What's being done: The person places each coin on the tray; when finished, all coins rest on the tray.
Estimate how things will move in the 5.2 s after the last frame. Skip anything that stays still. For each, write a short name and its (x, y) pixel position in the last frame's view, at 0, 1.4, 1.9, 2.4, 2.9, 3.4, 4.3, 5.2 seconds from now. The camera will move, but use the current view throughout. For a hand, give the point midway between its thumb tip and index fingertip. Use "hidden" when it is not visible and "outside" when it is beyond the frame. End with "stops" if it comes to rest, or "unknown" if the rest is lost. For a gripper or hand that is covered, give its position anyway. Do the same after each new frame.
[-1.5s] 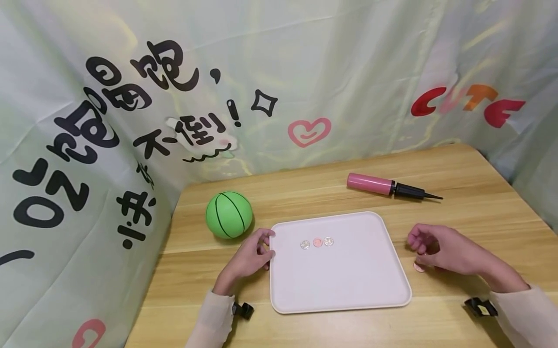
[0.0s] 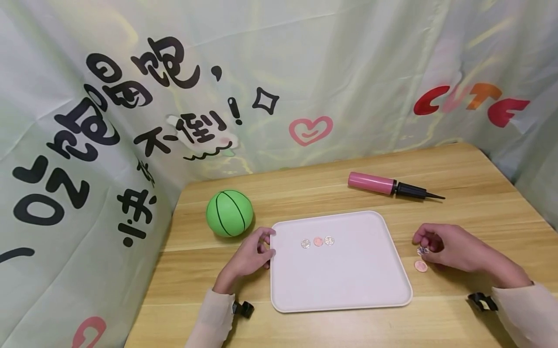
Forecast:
silver coin: (423, 251) (421, 245) (421, 245) (419, 246) (421, 247) (419, 248) (414, 243) (411, 242)

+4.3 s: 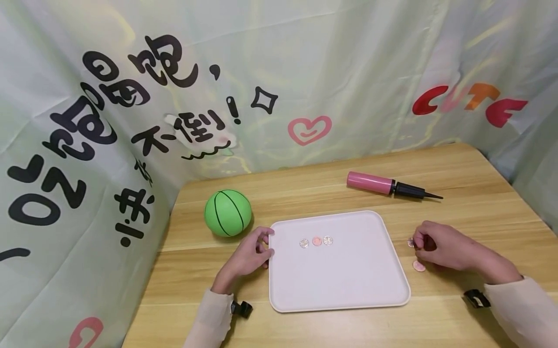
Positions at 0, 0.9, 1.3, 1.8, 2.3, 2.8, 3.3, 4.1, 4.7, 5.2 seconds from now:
silver coin: (412, 243) (409, 242) (408, 243) (390, 235) (358, 234) (336, 240) (312, 249) (307, 253) stops
right hand: (423, 253) (413, 246) (415, 244) (399, 235) (368, 234) (348, 238) (324, 245) (315, 251) (321, 247) (329, 245)

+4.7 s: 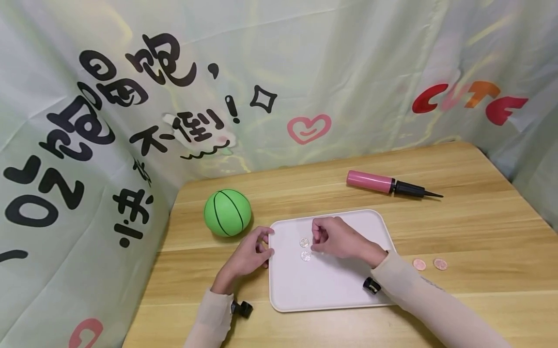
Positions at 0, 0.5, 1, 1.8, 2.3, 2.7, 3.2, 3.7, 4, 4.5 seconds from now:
right hand: (321, 247) (330, 244) (347, 237) (371, 237) (389, 238) (394, 242) (406, 246) (410, 260) (415, 261) (420, 258)

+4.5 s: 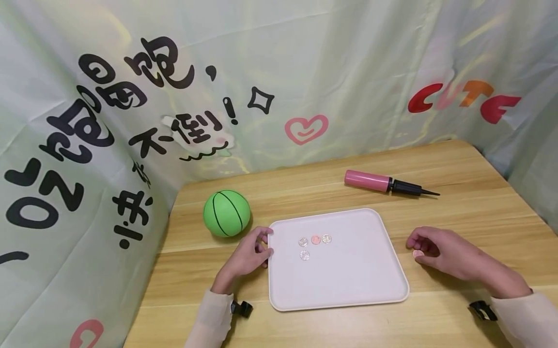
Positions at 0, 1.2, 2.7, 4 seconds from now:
pinkish copper coin: (418, 254) (418, 252) (391, 238) (333, 234)
right hand: (417, 255) (417, 251) (400, 234) (340, 232)

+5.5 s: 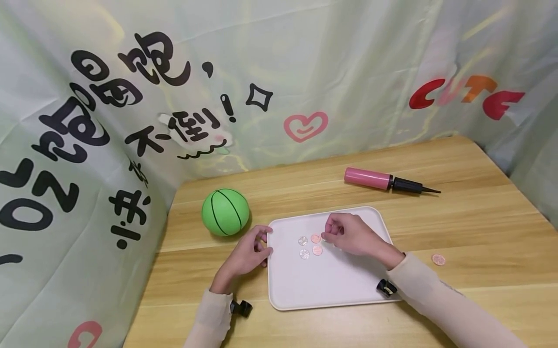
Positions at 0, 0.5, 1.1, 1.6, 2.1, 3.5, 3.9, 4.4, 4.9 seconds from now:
right hand: (331, 238) (341, 231) (361, 224) (377, 224) (395, 226) (436, 256) (439, 259) (440, 257) (435, 260)

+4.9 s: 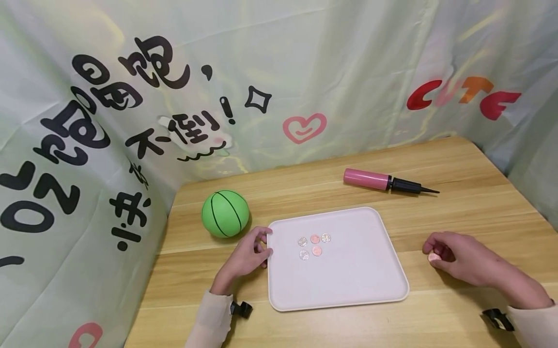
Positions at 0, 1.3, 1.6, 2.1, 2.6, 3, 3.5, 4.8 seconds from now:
pinkish copper coin: (433, 257) (413, 253) (413, 253) (417, 254) (420, 253) (419, 255) (419, 255) (366, 240)
right hand: (433, 260) (414, 253) (414, 253) (417, 254) (422, 255) (420, 254) (424, 259) (373, 240)

